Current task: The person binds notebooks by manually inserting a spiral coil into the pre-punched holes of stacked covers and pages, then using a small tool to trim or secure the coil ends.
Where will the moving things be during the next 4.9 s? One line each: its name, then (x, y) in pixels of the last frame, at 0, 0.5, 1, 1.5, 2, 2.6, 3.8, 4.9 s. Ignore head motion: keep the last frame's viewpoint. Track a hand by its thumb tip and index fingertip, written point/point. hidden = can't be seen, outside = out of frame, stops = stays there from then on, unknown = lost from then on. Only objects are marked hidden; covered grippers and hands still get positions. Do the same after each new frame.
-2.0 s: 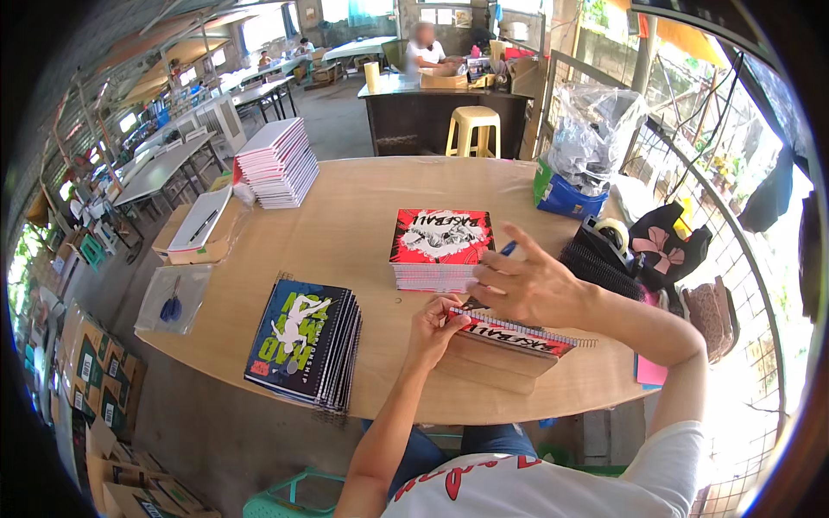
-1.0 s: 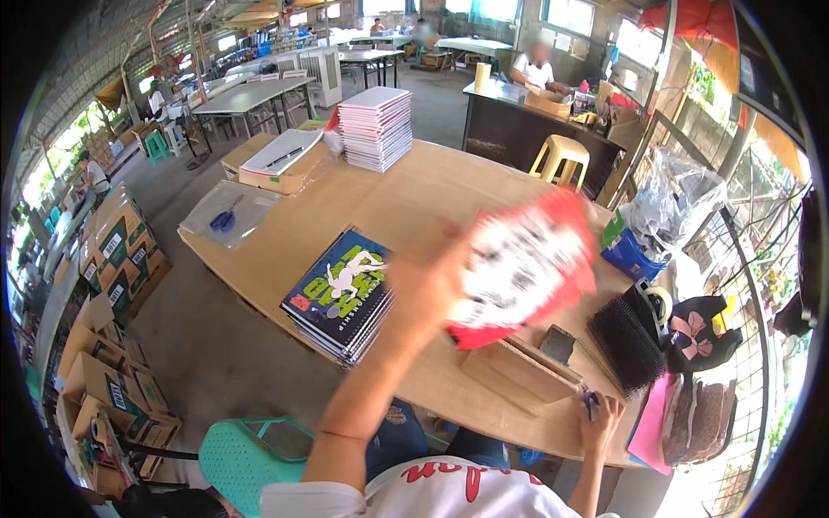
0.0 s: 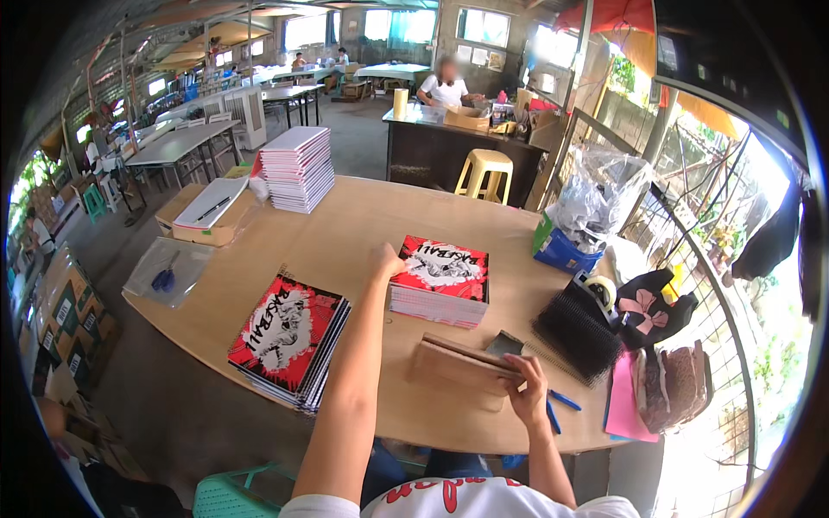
red BASEBALL notebook: (443, 267) (491, 300) (428, 319) (469, 365) (462, 358) (465, 365) stops
black spiral coil: hidden hidden hidden hidden (562, 362) (564, 375) (560, 380) (553, 392)
left hand: (412, 263)/(391, 253) (429, 287)/(421, 274) (394, 314)/(388, 290) (442, 362)/(416, 325) (520, 370)/(530, 359) (511, 393)/(522, 387) (509, 396)/(520, 391) (520, 386)/(522, 379)
right hand: (499, 383)/(510, 358) (535, 311)/(548, 296) (479, 324)/(480, 312) (535, 365)/(535, 347) (552, 362)/(552, 357) (538, 391)/(537, 385) (537, 389)/(536, 385) (525, 391)/(530, 379)

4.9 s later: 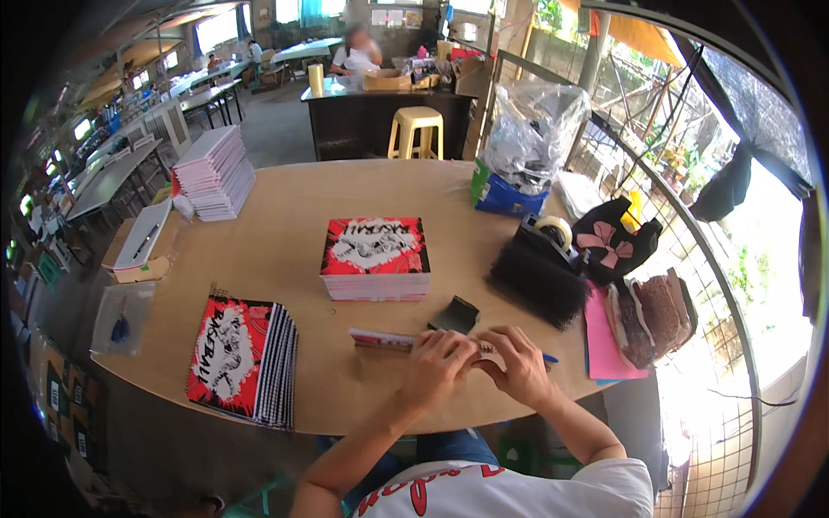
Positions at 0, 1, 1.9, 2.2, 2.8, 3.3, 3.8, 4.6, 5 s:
red BASEBALL notebook: (414, 344) (413, 342) (423, 337) (440, 341) (453, 339) (449, 337) (440, 340) (448, 338) (451, 336)
blue-handled pliers: (545, 359) (545, 359) (545, 359) (545, 359) (545, 359) (545, 359) (545, 359) (538, 357) (361, 301)
dark green rubber pad: (455, 316) (482, 306) (480, 318) (479, 312) (450, 308) (451, 298) (401, 314) (410, 318) (410, 318)
black spiral coil: (516, 355) (519, 352) (501, 342) (506, 339) (491, 334) (465, 331) (436, 333) (444, 334) (448, 332)
left hand: (478, 357)/(477, 350) (482, 351)/(481, 336) (457, 344)/(442, 322) (439, 339)/(410, 322) (431, 334)/(401, 320) (405, 331)/(386, 320) (376, 329)/(359, 313) (384, 326)/(380, 321) (386, 326)/(379, 321)
right hand: (484, 360)/(486, 347) (490, 321)/(468, 309) (494, 338)/(470, 335) (484, 326)/(463, 316) (464, 317)/(452, 310) (437, 316)/(430, 308) (414, 317)/(402, 307) (543, 348)/(551, 329) (413, 310)/(393, 301)

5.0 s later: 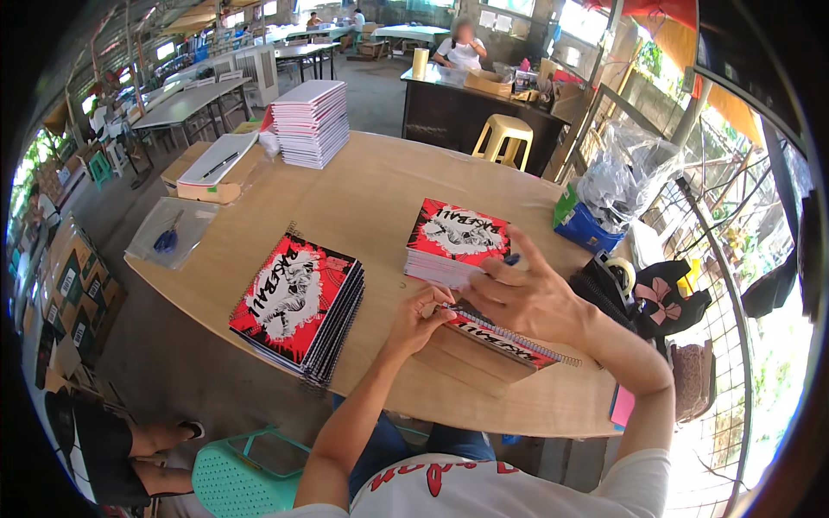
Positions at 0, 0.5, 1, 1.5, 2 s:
red BASEBALL notebook: (500, 342) (501, 339) (314, 267) (295, 297) (288, 296)
blue-handled pliers: (490, 278) (478, 309) (573, 348) (554, 375) (554, 375)
left hand: (454, 314)/(448, 308) (456, 306)/(449, 305) (401, 191)/(389, 190) (359, 251)/(356, 247) (410, 220)/(396, 197)
right hand: (496, 304)/(482, 291) (490, 317)/(487, 299) (566, 351)/(571, 339) (559, 355)/(568, 338) (554, 331)/(562, 314)

